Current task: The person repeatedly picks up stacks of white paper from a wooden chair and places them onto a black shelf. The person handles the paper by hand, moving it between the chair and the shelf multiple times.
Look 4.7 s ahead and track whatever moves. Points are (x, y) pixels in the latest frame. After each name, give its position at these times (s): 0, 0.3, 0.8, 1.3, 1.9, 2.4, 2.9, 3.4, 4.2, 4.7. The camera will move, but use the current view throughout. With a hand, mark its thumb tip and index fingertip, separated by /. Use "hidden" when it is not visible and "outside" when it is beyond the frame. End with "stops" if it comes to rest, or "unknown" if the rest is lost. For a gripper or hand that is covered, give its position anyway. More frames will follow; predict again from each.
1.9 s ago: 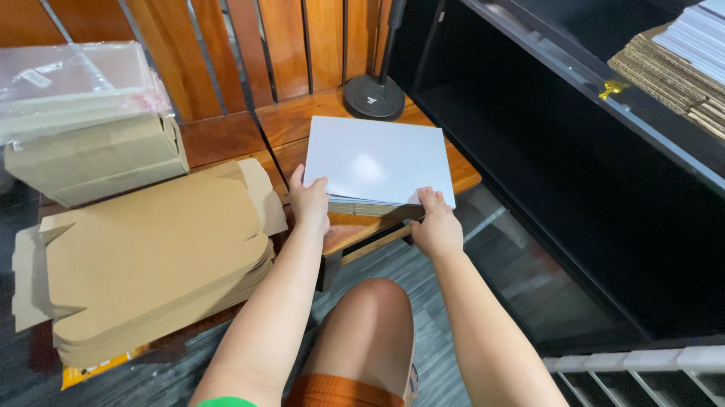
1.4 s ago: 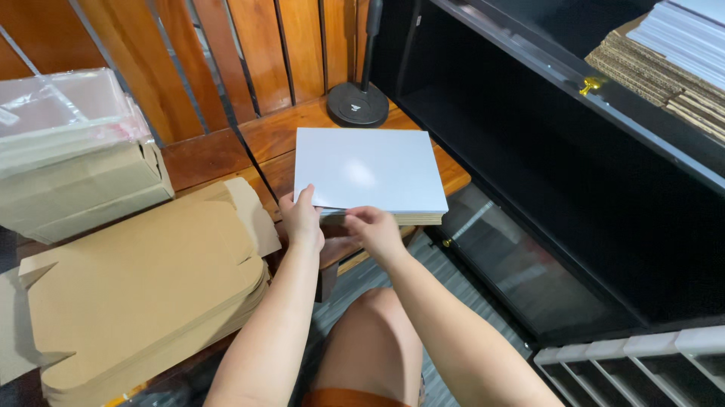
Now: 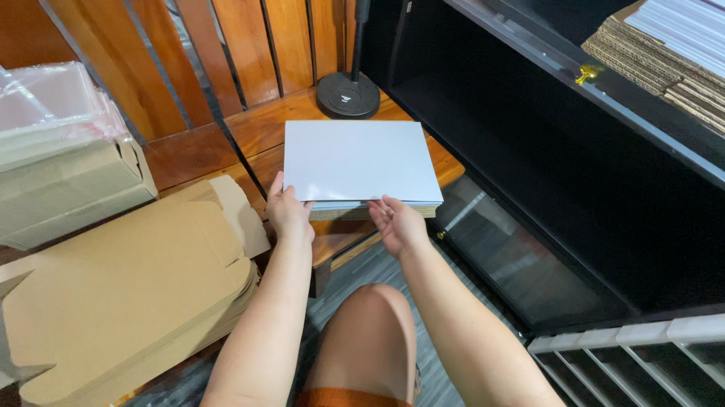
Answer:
glossy white paper sheet: (359, 161) (361, 160) (360, 159) (362, 161) (382, 149) (515, 84) outside outside outside outside
left hand: (289, 188)/(279, 174) (289, 187)/(279, 173) (291, 187)/(277, 177) (301, 190)/(282, 174) (305, 179)/(288, 160) (375, 119)/(363, 75) (606, 8)/outside outside outside outside
right hand: (384, 194)/(380, 199) (422, 189)/(420, 195) (434, 181)/(435, 183) (434, 184)/(436, 173) (461, 180)/(466, 163) (613, 158)/(625, 124) outside outside outside outside

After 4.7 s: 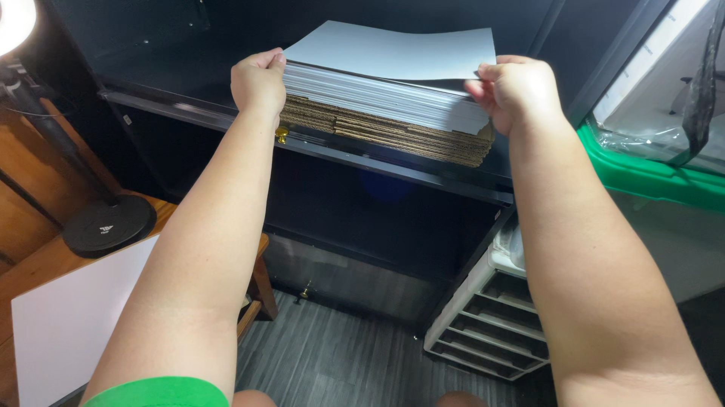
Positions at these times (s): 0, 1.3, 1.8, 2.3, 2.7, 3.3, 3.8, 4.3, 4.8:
left hand: (281, 56)/(281, 51) (203, 204)/(197, 193) (111, 344)/(95, 339) (81, 387)/(12, 406) (69, 396)/(11, 405) (55, 399)/(14, 404) (55, 399)/(14, 402) (59, 396)/(12, 404) (59, 394)/(15, 403)
right hand: (480, 68)/(492, 61) (397, 132)/(389, 119) (277, 256)/(269, 250) (221, 341)/(205, 304) (219, 349)/(204, 302) stops

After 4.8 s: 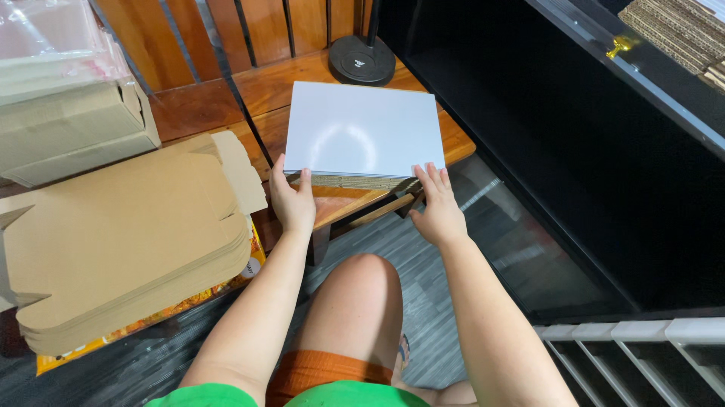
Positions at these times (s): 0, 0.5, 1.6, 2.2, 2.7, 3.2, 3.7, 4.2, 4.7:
glossy white paper sheet: (364, 128) (364, 128) (361, 122) (365, 124) (364, 123) (366, 128) (373, 148) (389, 168) (390, 170)
left hand: (306, 168)/(282, 156) (306, 165)/(281, 152) (309, 154)/(283, 142) (302, 161)/(286, 155) (304, 154)/(304, 165) (304, 163)/(301, 172) (313, 193)/(306, 190) (320, 190)/(305, 173) (326, 191)/(309, 172)
right hand: (408, 216)/(416, 167) (411, 216)/(417, 167) (351, 172)/(348, 166) (436, 167)/(436, 172) (439, 160)/(441, 172) (444, 167)/(448, 176) (457, 184)/(463, 194) (472, 182)/(475, 180) (467, 188)/(470, 180)

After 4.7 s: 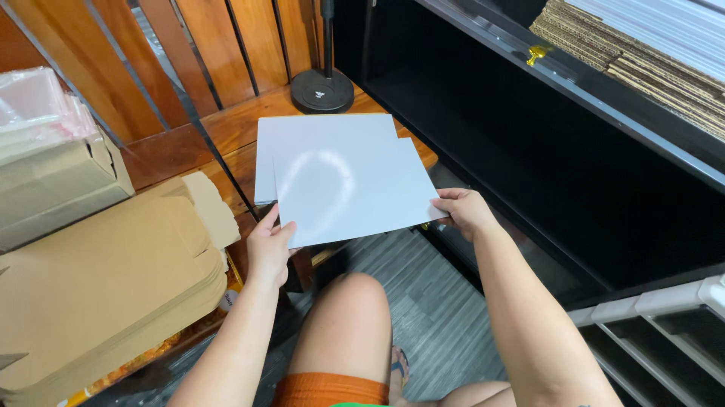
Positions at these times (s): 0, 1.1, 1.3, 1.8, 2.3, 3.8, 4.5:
glossy white paper sheet: (355, 193) (450, 93) (568, 24) outside outside outside outside
left hand: (295, 221)/(278, 205) (322, 129)/(305, 79) (375, 60)/(369, 8) outside outside outside (526, 20)/(529, 5)
right hand: (431, 200)/(435, 193) (540, 161)/(547, 139) (656, 121)/(665, 98) outside outside outside outside

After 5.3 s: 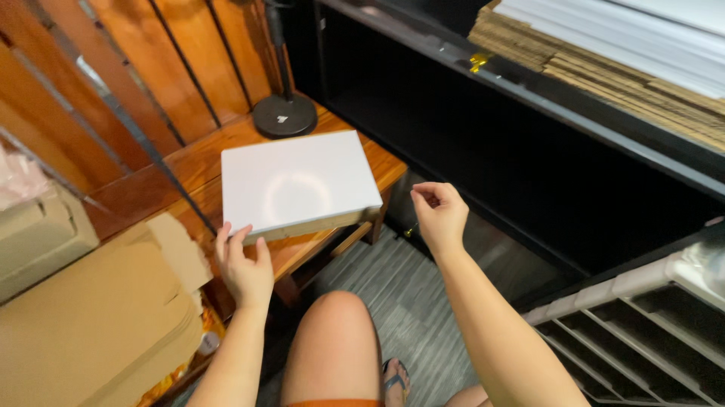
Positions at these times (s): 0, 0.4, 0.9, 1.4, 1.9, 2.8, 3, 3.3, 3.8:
glossy white paper sheet: (298, 181) (298, 181) (298, 181) (298, 181) (298, 181) (298, 181) (273, 182) stops
left hand: (261, 241)/(249, 230) (248, 236)/(214, 229) (240, 233)/(216, 227) (238, 232)/(216, 226) (239, 232)/(218, 226) (241, 231)/(217, 225) (239, 229)/(216, 222) (241, 222)/(216, 214) (238, 219)/(216, 210)
right hand: (414, 193)/(416, 187) (358, 230)/(353, 201) (354, 241)/(349, 202) (356, 238)/(350, 203) (357, 238)/(352, 204) (355, 239)/(351, 204) (355, 239)/(351, 204) (349, 237)/(352, 204) (267, 245)/(264, 229)

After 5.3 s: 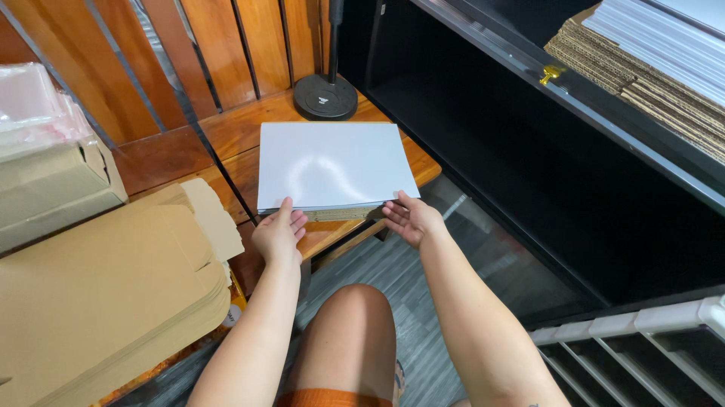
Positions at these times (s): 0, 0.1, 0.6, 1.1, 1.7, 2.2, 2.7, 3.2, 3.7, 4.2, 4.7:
glossy white paper sheet: (334, 165) (335, 164) (335, 167) (345, 189) (347, 200) (347, 199) (358, 189) (456, 91) outside outside outside
left hand: (290, 197)/(288, 212) (291, 198)/(288, 213) (292, 205)/(287, 214) (306, 234)/(292, 236) (281, 231)/(266, 222) (283, 229)/(268, 214) (283, 211)/(268, 193) (352, 129)/(337, 76) outside outside outside
right hand: (399, 189)/(394, 201) (400, 189)/(394, 201) (401, 197)/(401, 201) (415, 216)/(420, 223) (426, 212)/(426, 208) (419, 218)/(421, 205) (438, 215)/(439, 197) (586, 155)/(587, 128) outside outside outside

